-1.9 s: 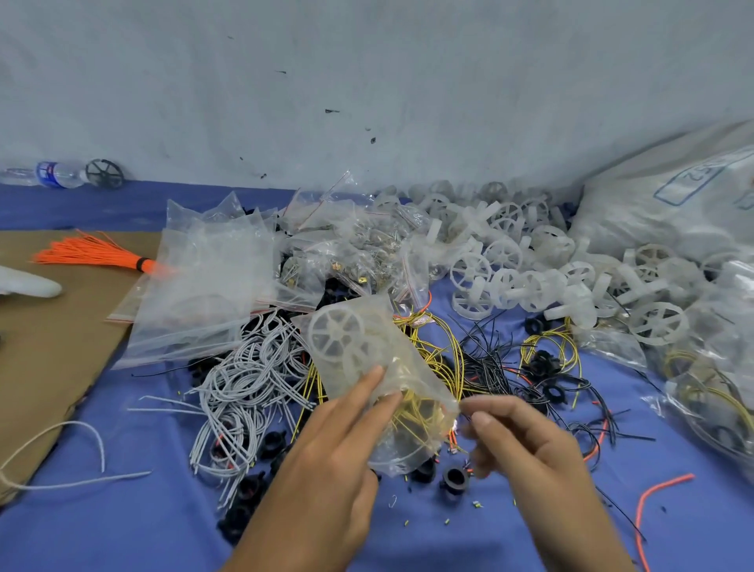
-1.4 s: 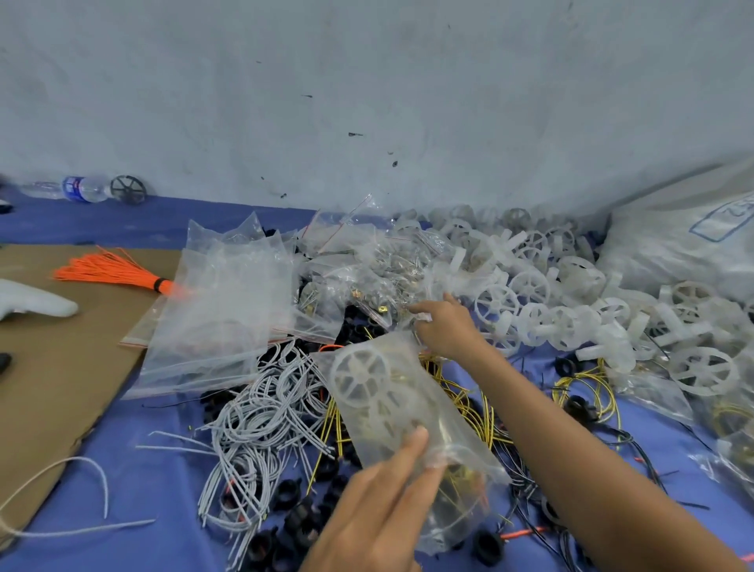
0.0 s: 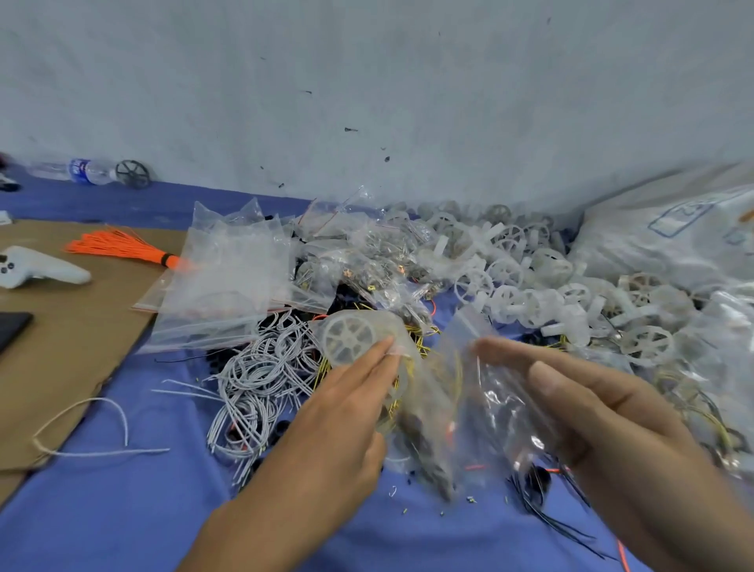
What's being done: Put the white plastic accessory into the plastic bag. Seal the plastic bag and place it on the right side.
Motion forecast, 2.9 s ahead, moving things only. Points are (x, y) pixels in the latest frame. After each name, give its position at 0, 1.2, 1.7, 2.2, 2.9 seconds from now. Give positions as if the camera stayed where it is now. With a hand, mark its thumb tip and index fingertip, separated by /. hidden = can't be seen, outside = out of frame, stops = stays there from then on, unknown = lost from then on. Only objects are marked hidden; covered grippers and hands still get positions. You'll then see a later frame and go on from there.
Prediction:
clear zip bag with parts: (383, 383) (380, 402) (407, 379) (405, 435) (410, 456)
small clear packet of metal parts: (471, 407) (396, 423) hidden hidden hidden
left hand: (371, 421)/(408, 337) (334, 456)/(349, 456) (329, 288)/(329, 268) (347, 361)/(341, 344) (351, 387)/(323, 397)
right hand: (560, 407)/(485, 349) (438, 426)/(428, 399) (503, 293)/(490, 271) (388, 361)/(373, 310) (437, 379)/(451, 387)

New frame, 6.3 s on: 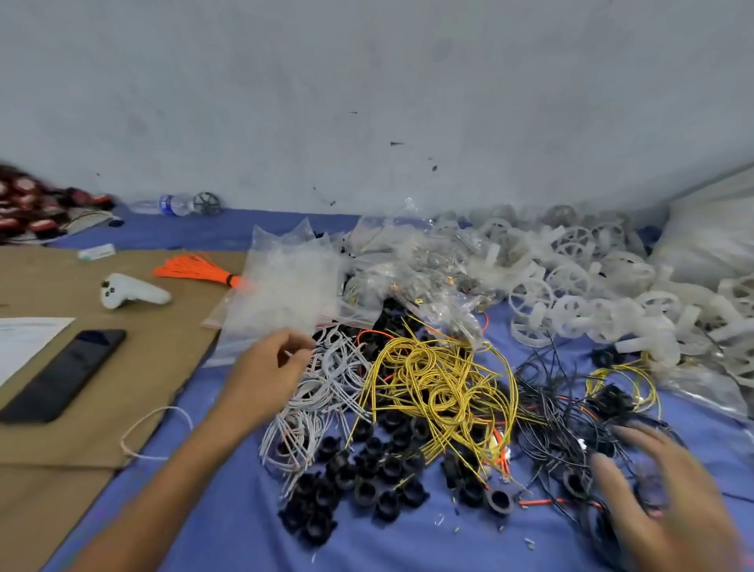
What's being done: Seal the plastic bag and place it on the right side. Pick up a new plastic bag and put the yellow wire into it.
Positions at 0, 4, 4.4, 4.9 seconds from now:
clear zip bag: (286, 287) (382, 270) (406, 309) (401, 308)
yellow wire coil: hidden (425, 361) (416, 366) (436, 344)
left hand: (307, 354)/(315, 352) (351, 247)/(359, 236) (390, 294)/(400, 278) (411, 299)/(418, 287)
right hand: (555, 461)/(564, 431) (440, 354)/(437, 352) (428, 372)/(418, 367) (441, 330)/(439, 328)

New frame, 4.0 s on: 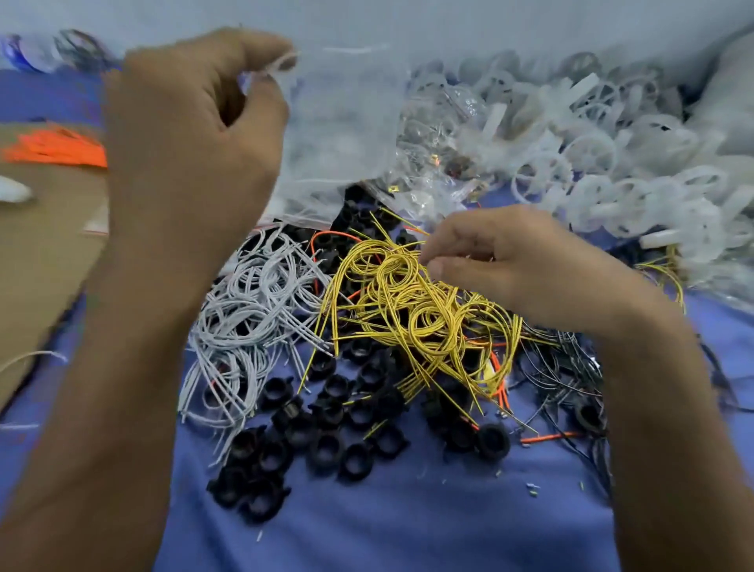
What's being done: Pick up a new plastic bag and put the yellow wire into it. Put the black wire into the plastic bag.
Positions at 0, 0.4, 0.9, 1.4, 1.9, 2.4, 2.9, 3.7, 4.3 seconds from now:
clear zip bag: (336, 132) (378, 198) (371, 198) (348, 146) (326, 159) (351, 167) (372, 177) (369, 166) (340, 169)
yellow wire coil: (406, 277) (393, 281) (421, 251) (382, 164) (368, 170) (353, 177) (339, 184) (339, 183) hidden
white wire coil: hidden hidden hidden hidden hidden hidden (278, 299) (411, 217) hidden
left hand: (269, 76)/(286, 56) (350, 173)/(365, 147) (384, 182)/(395, 163) (386, 167)/(409, 140) (354, 151)/(381, 131) (359, 146)/(386, 118) (304, 107)/(328, 94) (309, 111)/(336, 96) (320, 124)/(346, 101)
right hand: (429, 266)/(425, 263) (409, 287)/(395, 281) (430, 230)/(426, 225) (384, 194)/(367, 192) (352, 230)/(359, 244) (409, 230)/(423, 218) (312, 305)/(287, 314) (446, 201)/(418, 226) (327, 180)/(313, 160)

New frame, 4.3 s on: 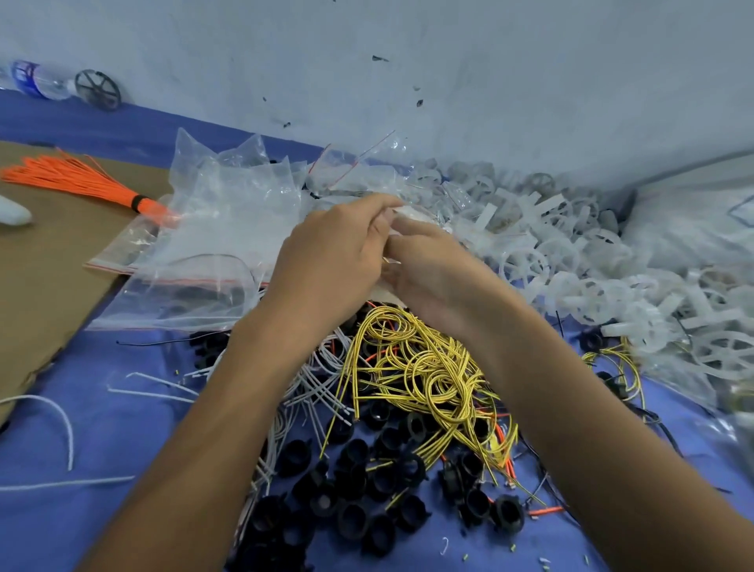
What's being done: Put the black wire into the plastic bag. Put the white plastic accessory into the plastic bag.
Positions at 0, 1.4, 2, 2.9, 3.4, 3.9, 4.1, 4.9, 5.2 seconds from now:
clear zip bag: (389, 242) (429, 264) (378, 246) (417, 279) (418, 276) (414, 274) (412, 276) (420, 278) (426, 280)
black plastic ring: (419, 425) (419, 425) (419, 425) (419, 426) (422, 413) (427, 280) hidden hidden hidden
left hand: (389, 207)/(407, 191) (406, 213)/(422, 201) (435, 251)/(455, 235) (405, 215)/(423, 211) (407, 217)/(424, 213) (414, 220)/(432, 211) (407, 217)/(428, 210) (411, 220)/(427, 213) (413, 226)/(428, 218)
right hand: (375, 249)/(360, 230) (652, 262)/(629, 240) (394, 312)/(389, 289) (394, 421)/(402, 405) (417, 419)/(439, 399) (410, 287)/(440, 291) (410, 271)/(394, 249) (546, 286)/(545, 285) (553, 289)/(547, 283)

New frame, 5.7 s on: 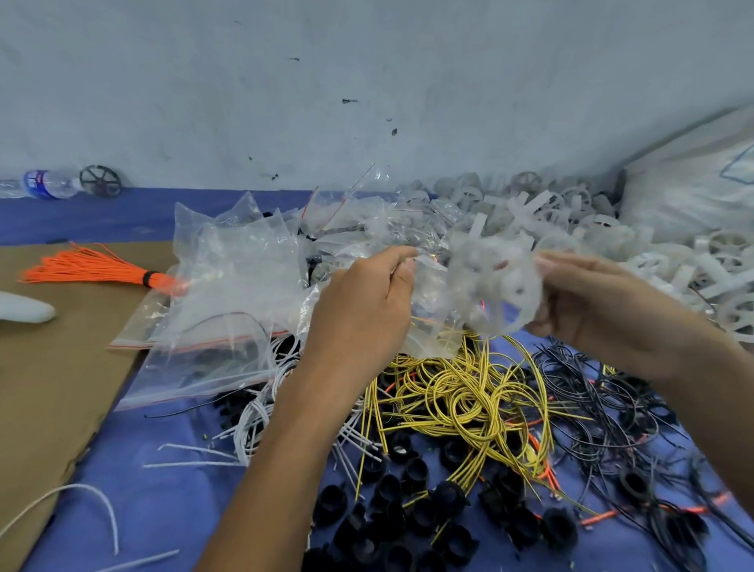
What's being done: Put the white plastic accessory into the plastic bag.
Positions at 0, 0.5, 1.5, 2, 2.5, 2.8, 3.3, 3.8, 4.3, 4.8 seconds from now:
clear zip bag: (424, 307) (422, 309) (428, 308) (415, 309) (411, 305) (409, 306) (420, 311) (399, 281) (424, 288) (398, 295)
small clear packet of metal parts: hidden hidden hidden hidden (447, 286) (461, 279) (511, 284) (441, 284) hidden hidden
left hand: (409, 255)/(422, 246) (406, 249)/(414, 239) (407, 254)/(412, 244) (399, 246)/(404, 234) (386, 236)/(394, 225) (385, 237)/(391, 226) (398, 245)/(403, 235) (417, 260)/(427, 251) (420, 243)/(436, 238) (383, 214)/(400, 210)
right hand: (529, 268)/(508, 278) (476, 293)/(453, 285) (480, 321)/(473, 328) (449, 300)/(432, 266) (421, 311)/(436, 321) (462, 259)/(453, 245) (580, 182)/(571, 198) (404, 331)/(387, 334) unknown

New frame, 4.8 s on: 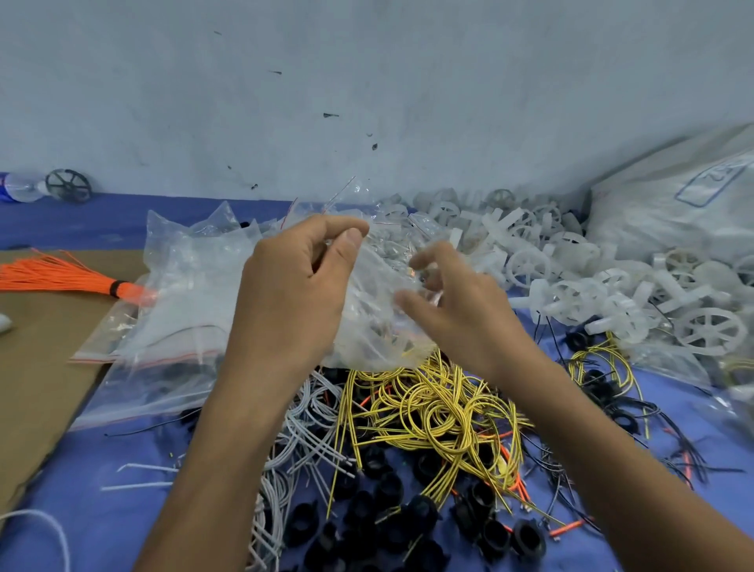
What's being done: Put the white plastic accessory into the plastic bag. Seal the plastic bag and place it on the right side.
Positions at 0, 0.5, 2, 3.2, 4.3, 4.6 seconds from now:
clear zip bag: (371, 309) (419, 293) (479, 334) (474, 351) (462, 376) (461, 385)
yellow wire coil: hidden (377, 363) (437, 380) (441, 397) hidden hidden
left hand: (357, 229)/(374, 226) (356, 236)/(363, 197) (431, 249)/(429, 253) (406, 276)/(402, 276) (478, 293)/(469, 289) (478, 296)/(465, 297)
right hand: (398, 292)/(407, 275) (499, 223)/(478, 201) (574, 191)/(565, 164) (517, 283)/(516, 262) (483, 288)/(481, 291) (476, 288)/(480, 295)

